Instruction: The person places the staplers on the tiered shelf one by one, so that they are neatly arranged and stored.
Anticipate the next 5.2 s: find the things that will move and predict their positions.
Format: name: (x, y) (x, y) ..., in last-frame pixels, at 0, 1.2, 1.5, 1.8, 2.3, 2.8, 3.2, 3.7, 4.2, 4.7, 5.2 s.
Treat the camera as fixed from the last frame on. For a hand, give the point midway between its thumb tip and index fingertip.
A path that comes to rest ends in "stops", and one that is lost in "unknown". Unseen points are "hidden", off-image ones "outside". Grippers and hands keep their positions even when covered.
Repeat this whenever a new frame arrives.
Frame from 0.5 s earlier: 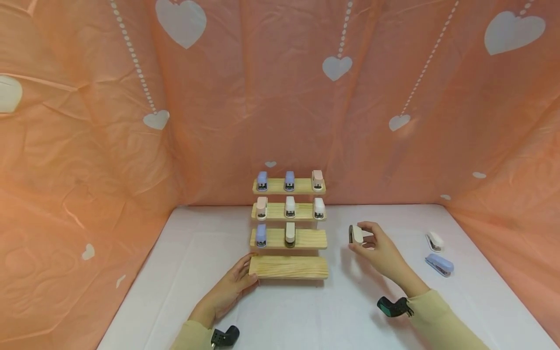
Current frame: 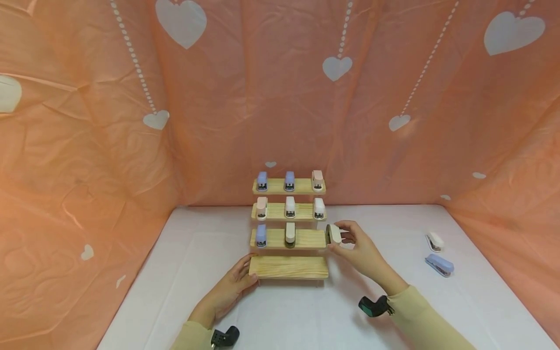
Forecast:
cream and olive green mini stapler: (333, 234) (320, 235) stops
right hand: (328, 236) (314, 237) (313, 237) (317, 237) (344, 239) (367, 241) (389, 242) (419, 245) (427, 253) (428, 258) (427, 261)

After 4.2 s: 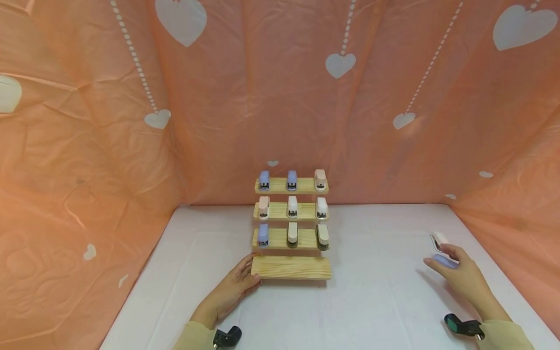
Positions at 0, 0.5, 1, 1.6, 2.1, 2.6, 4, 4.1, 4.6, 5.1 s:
lavender blue mini stapler: (444, 262) (443, 263) (439, 265) (430, 266) (390, 263) (348, 264) (282, 263) (281, 265) (274, 264) (265, 263)
right hand: (432, 253) (433, 258) (432, 262) (425, 263) (385, 260) (345, 265) (276, 264) (276, 265) (269, 267) (260, 265)

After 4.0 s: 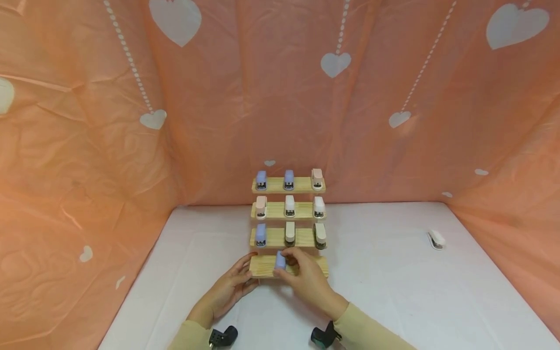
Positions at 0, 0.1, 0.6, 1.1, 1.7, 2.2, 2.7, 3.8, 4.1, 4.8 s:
lavender blue mini stapler: (280, 262) (279, 264) (272, 264) (263, 263) stops
right hand: (274, 263) (274, 264) (267, 266) (258, 264) (256, 264) (263, 270) (291, 273) (384, 239) (403, 232) (427, 230)

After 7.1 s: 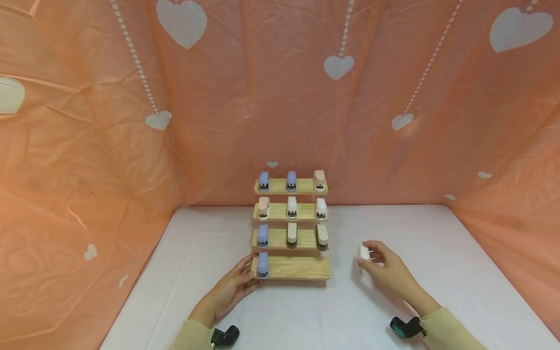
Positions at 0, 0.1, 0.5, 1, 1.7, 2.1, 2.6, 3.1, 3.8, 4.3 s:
white mini stapler: (363, 255) (359, 256) (348, 261) (334, 266) (311, 271) (295, 268) (292, 266) stops
right hand: (357, 253) (352, 255) (342, 261) (328, 265) (304, 272) (289, 269) (285, 268) (291, 269) stops

